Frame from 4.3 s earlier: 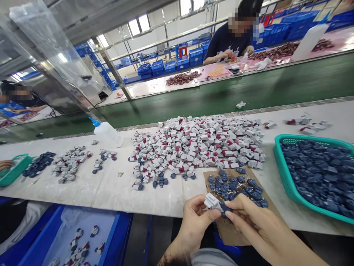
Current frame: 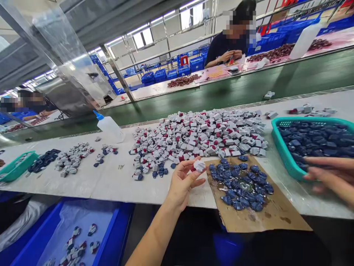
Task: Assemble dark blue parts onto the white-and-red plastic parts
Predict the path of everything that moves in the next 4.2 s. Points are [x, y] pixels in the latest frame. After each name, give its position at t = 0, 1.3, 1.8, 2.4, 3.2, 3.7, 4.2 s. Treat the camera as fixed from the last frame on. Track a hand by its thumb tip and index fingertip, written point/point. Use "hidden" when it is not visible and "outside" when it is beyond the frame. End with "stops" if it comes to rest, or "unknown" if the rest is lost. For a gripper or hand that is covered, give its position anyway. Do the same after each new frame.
white plastic part: [200, 166] [200, 167] [212, 175] [206, 177] [209, 180] [208, 177] [209, 183]
dark blue plastic part: hidden [245, 182] [235, 186] [251, 186] hidden hidden [243, 179]
left hand: [204, 171]/[196, 164] [197, 167]/[194, 161] [214, 183]/[214, 181] [210, 177]/[205, 170] [213, 183]/[211, 179] [211, 180]/[208, 176] [216, 188]/[213, 182]

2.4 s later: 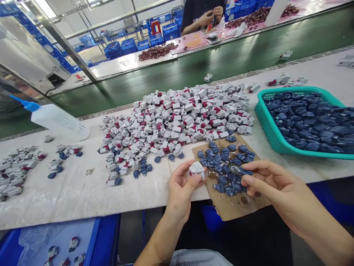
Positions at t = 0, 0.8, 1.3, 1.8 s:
white plastic part: [197, 171] [201, 174] [199, 170] [201, 179]
dark blue plastic part: [245, 171] hidden hidden [237, 166]
left hand: [202, 172]/[194, 161] [206, 179]/[202, 171] [204, 175]/[198, 168] [211, 184]/[205, 176]

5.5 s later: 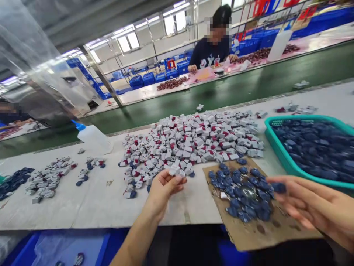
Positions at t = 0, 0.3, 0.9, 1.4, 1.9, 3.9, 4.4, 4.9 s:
white plastic part: [176, 171] [215, 204] [210, 204] [207, 202] [208, 206] hidden hidden hidden
dark blue plastic part: hidden [274, 196] [245, 188] [244, 188] [221, 202] hidden hidden hidden
white plastic part: hidden hidden hidden hidden hidden hidden [140, 111] [188, 185]
left hand: [184, 176]/[180, 174] [225, 212]/[216, 206] [219, 211]/[213, 208] [213, 207]/[209, 204] [218, 211]/[209, 208] [103, 167]/[95, 158] [147, 112]/[144, 112] [190, 183]/[183, 177]

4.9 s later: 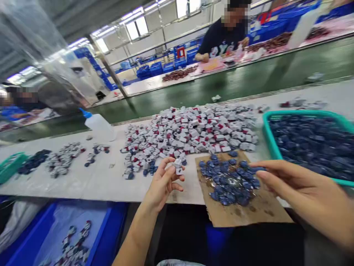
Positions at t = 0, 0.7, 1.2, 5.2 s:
white plastic part: [178, 168] [198, 182] [196, 179] hidden
left hand: [178, 165]/[174, 161] [197, 181]/[197, 180] [195, 179]/[195, 174] [185, 174]/[181, 172]

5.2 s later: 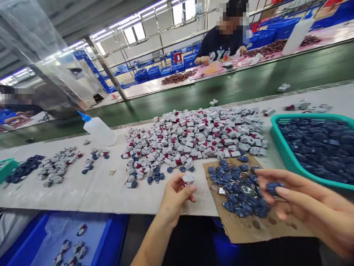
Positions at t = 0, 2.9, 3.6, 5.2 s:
white plastic part: [189, 178] [211, 195] [215, 203] hidden
dark blue plastic part: [274, 188] [245, 184] [228, 204] hidden
left hand: [197, 183]/[190, 180] [219, 202]/[214, 194] [227, 214]/[216, 203] [144, 114]/[142, 112]
right hand: [276, 192]/[261, 176] [248, 187]/[245, 185] [233, 209]/[228, 211] unknown

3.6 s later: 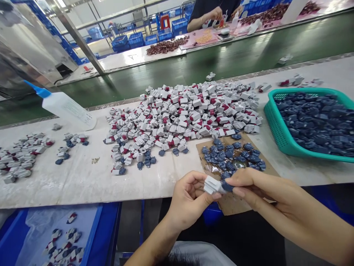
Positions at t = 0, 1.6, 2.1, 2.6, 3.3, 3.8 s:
white plastic part: hidden hidden [120, 95] [146, 126] [197, 172] [202, 177]
dark blue plastic part: hidden hidden hidden hidden [238, 162] [224, 177]
left hand: [226, 196]/[213, 185] [126, 91]/[123, 89] [123, 94]/[120, 93] [149, 122]/[143, 126] [205, 177]/[198, 170] [215, 183]/[202, 173]

